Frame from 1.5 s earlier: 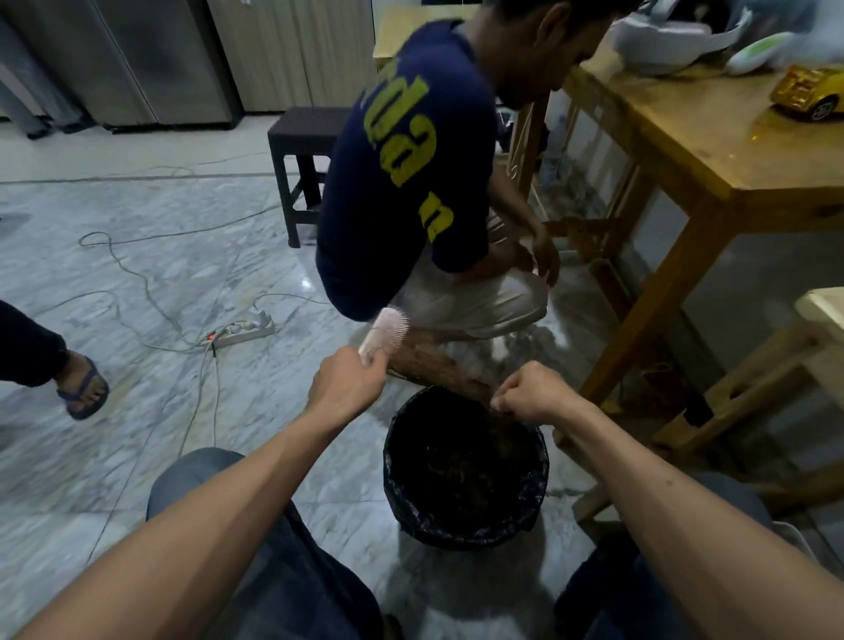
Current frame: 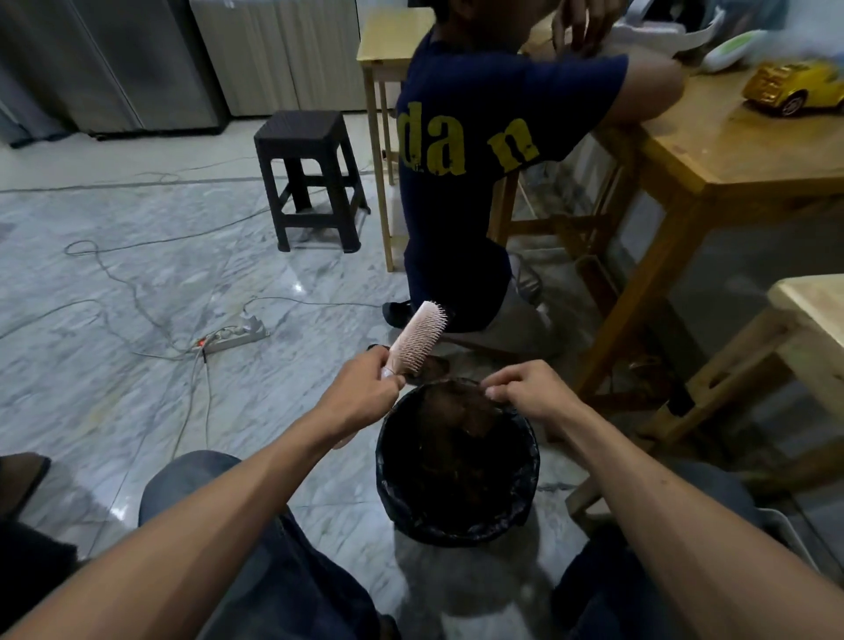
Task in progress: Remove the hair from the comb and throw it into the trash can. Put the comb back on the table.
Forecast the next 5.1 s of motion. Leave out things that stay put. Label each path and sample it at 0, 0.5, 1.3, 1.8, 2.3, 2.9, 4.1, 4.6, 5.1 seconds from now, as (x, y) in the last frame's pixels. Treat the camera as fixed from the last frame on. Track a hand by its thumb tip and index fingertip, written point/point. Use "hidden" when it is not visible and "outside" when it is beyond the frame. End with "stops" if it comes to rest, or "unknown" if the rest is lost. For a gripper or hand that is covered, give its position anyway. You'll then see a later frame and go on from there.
pink hairbrush: (413, 343) (446, 350) (436, 348) (433, 345) (455, 360) (460, 347) (444, 342) (478, 308) (628, 249)
clump of brown hair: (458, 416) (452, 415) (448, 436) stops
left hand: (401, 374)/(400, 367) (419, 390)/(429, 367) (399, 383)/(413, 370) (396, 379)/(412, 360) (426, 381)/(433, 356) (417, 392)/(423, 366) (420, 372)/(411, 371) (447, 358)/(449, 344) (590, 325)/(585, 305)
right hand: (485, 393)/(478, 386) (444, 363)/(453, 384) (464, 350)/(464, 356) (472, 344)/(468, 345) (475, 333)/(481, 351) (446, 365)/(445, 362) (469, 332)/(472, 338) (506, 288)/(500, 290) (691, 217)/(680, 215)

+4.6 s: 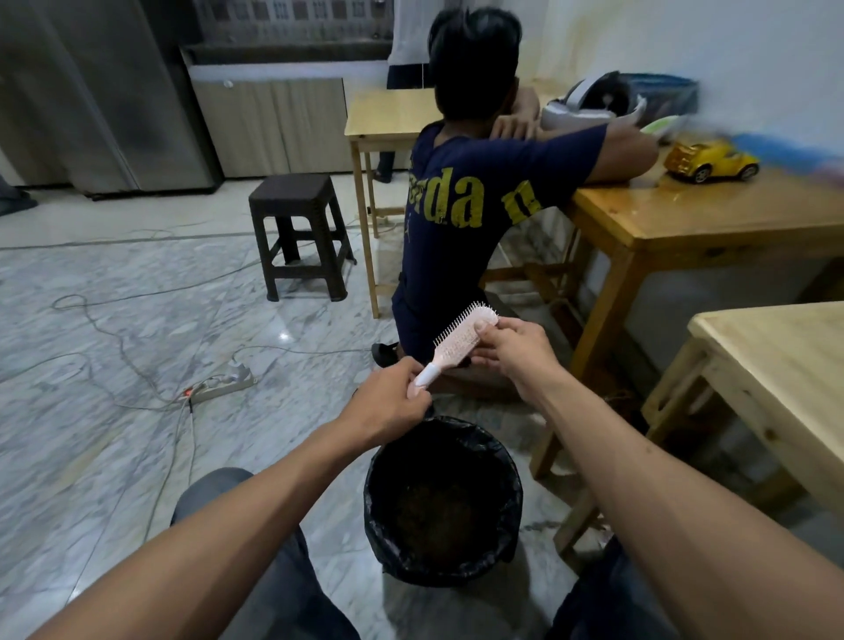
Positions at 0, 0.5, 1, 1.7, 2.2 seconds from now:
pink hairbrush: (455, 346) (572, 291) outside outside outside
left hand: (428, 389)/(429, 377) (542, 354)/(538, 338) outside/(843, 339) outside outside
right hand: (477, 327)/(472, 329) (615, 266)/(608, 264) outside outside outside

